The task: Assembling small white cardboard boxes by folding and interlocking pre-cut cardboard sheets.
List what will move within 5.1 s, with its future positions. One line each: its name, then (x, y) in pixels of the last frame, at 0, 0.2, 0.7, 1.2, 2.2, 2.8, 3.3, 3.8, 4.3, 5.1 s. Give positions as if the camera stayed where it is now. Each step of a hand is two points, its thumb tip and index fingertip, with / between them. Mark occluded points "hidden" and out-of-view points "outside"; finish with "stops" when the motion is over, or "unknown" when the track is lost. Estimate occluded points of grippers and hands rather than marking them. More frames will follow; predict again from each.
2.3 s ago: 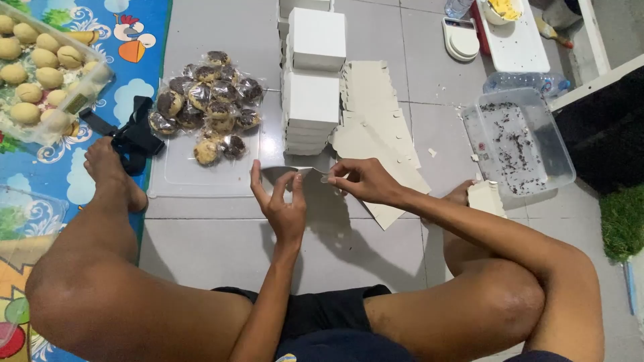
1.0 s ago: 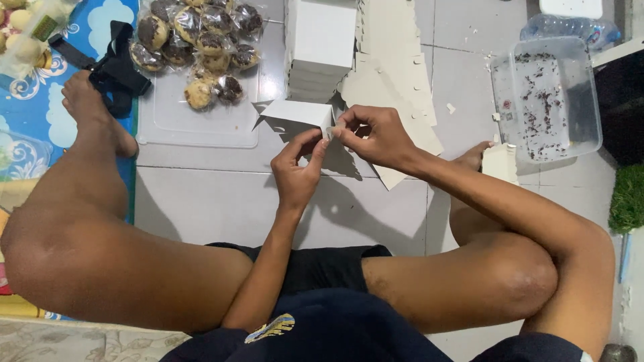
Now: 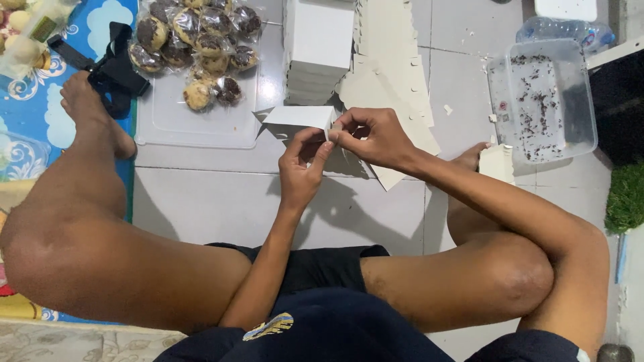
white cardboard box with scalloped lid: (306, 125) (310, 112) (318, 116) (331, 131) (303, 149) (309, 137) (307, 136) (309, 129) (312, 130) (289, 114)
left hand: (329, 144)/(323, 129) (320, 140)/(316, 124) (343, 156)/(332, 127) (338, 166)/(347, 167) (352, 158)/(347, 170) (336, 154)/(336, 162) (335, 147)/(338, 155) (332, 143)/(331, 142) (330, 142)/(330, 141) (327, 142)/(323, 139)
right hand: (331, 135)/(334, 132) (331, 137)/(333, 133) (326, 142)/(336, 138) (366, 85)/(357, 90) (338, 140)/(330, 126) (341, 141)/(340, 127) (342, 143)/(338, 129) (337, 145)/(334, 131) (338, 140)/(334, 134) (331, 159)/(331, 155)

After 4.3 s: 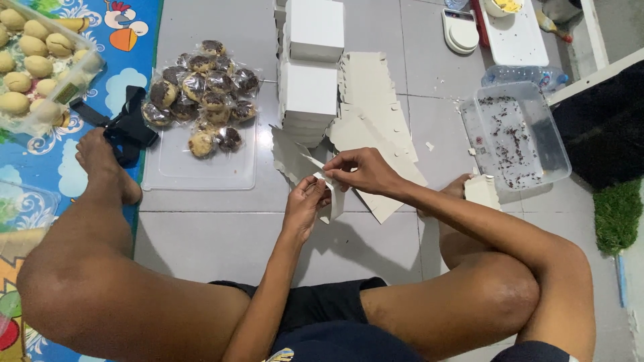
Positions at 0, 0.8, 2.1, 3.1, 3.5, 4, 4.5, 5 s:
white cardboard box with scalloped lid: (306, 169) (285, 156) (312, 178) (335, 151) (324, 185) (318, 204) (311, 205) (312, 188)
left hand: (323, 178)/(324, 178) (321, 178)/(317, 176) (330, 197)/(333, 193) (344, 199)/(347, 180) (325, 184)/(324, 183) (319, 181)/(320, 179) (308, 181)/(307, 179) (300, 186)/(298, 184)
right hand: (330, 176)/(326, 171) (325, 193)/(325, 190) (348, 203)/(331, 130) (349, 150)/(361, 114) (344, 185)/(332, 140) (343, 198)/(312, 162) (337, 164)/(311, 156) (323, 169)/(328, 166)

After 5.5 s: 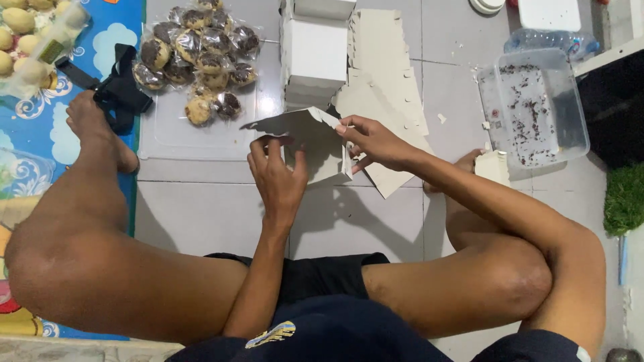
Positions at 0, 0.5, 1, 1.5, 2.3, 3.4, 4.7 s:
white cardboard box with scalloped lid: (312, 144) (301, 164) (299, 153) (300, 153) (298, 151) (293, 162) (314, 183)
left hand: (298, 151)/(290, 142) (323, 133)/(323, 153) (312, 150)/(307, 150) (319, 150)/(315, 145) (323, 149)/(322, 142) (283, 164)/(289, 158) (295, 137)/(316, 134)
right hand: (337, 126)/(335, 130) (324, 148)/(318, 136) (330, 144)/(337, 149) (334, 144)/(338, 146) (333, 139)/(339, 142) (331, 151)/(339, 148) (332, 158)/(322, 143)

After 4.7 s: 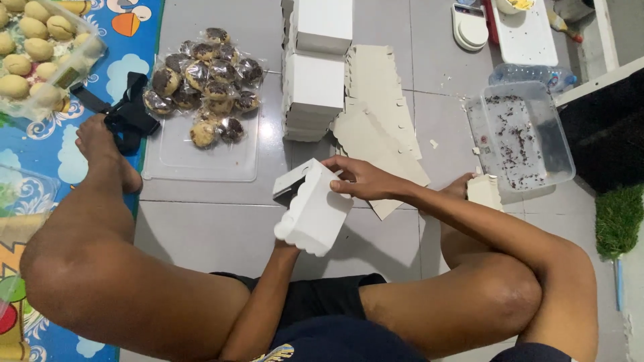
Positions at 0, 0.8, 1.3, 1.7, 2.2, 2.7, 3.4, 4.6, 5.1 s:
white cardboard box with scalloped lid: (312, 205) (299, 161) (305, 160) (313, 178) (317, 191) (313, 191) (318, 188) (322, 189) (323, 191)
left hand: (295, 162)/(314, 159) (315, 176)/(317, 169) (326, 182)/(324, 181) (326, 181)/(323, 172) (319, 176)/(309, 162) (326, 178)/(314, 164) (323, 178)/(308, 165) (323, 178)/(311, 166) (328, 179)/(321, 169)
right hand: (329, 182)/(319, 168) (324, 183)/(320, 158) (324, 180)/(332, 155) (321, 174)/(331, 169) (325, 163)/(326, 162) (326, 165)/(324, 164) (323, 169)/(321, 164) (326, 173)/(325, 167) (322, 173)/(326, 173)

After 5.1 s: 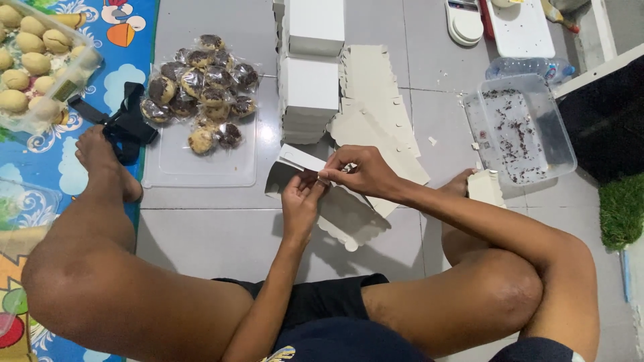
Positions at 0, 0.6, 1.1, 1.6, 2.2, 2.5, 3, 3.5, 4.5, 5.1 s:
white cardboard box with scalloped lid: (322, 191) (317, 195) (319, 189) (291, 181) (299, 175) (307, 175) (311, 177) (313, 173) (300, 180) (302, 185)
left hand: (327, 179)/(319, 169) (330, 176)/(319, 165) (319, 172)/(313, 168) (265, 167)/(274, 167) (265, 181)/(279, 189) (272, 170)/(271, 179) (301, 180)/(288, 196) (320, 181)/(321, 178) (319, 176)/(318, 175) (266, 171)/(245, 162)
right hand: (321, 174)/(324, 173) (321, 181)/(310, 160) (324, 174)/(314, 155) (344, 240)/(307, 160) (336, 162)/(323, 159) (333, 180)/(329, 170) (350, 206)/(346, 196) (342, 218)/(336, 169) (330, 185)/(321, 173) (328, 166)/(323, 160)

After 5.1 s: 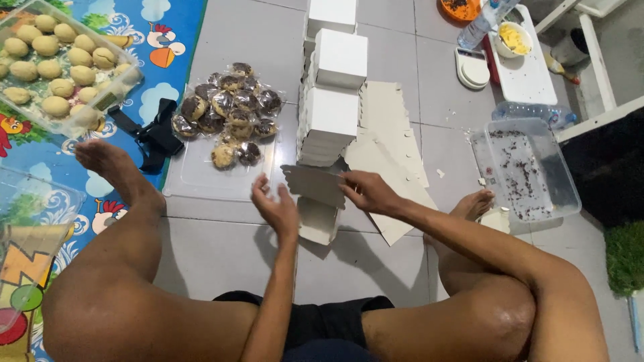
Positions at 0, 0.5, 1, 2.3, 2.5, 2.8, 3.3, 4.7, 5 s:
white cardboard box with scalloped lid: (316, 203) (321, 196) (323, 208) (331, 210) (332, 208) (332, 198) (328, 206) (329, 177) (333, 178)
left hand: (283, 188)/(264, 177) (288, 177)/(289, 160) (294, 178)/(277, 177) (336, 157)/(344, 167) (330, 162)/(336, 160) (329, 160)/(317, 134) (333, 189)/(326, 185) (341, 182)/(343, 176) (342, 183)/(339, 178)
right hand: (342, 187)/(338, 181) (350, 171)/(336, 153) (352, 175)/(341, 166) (369, 174)/(355, 167) (370, 172)/(357, 165) (364, 168)/(354, 162) (345, 184)/(336, 176) (349, 178)/(352, 177) (347, 178)/(350, 177)

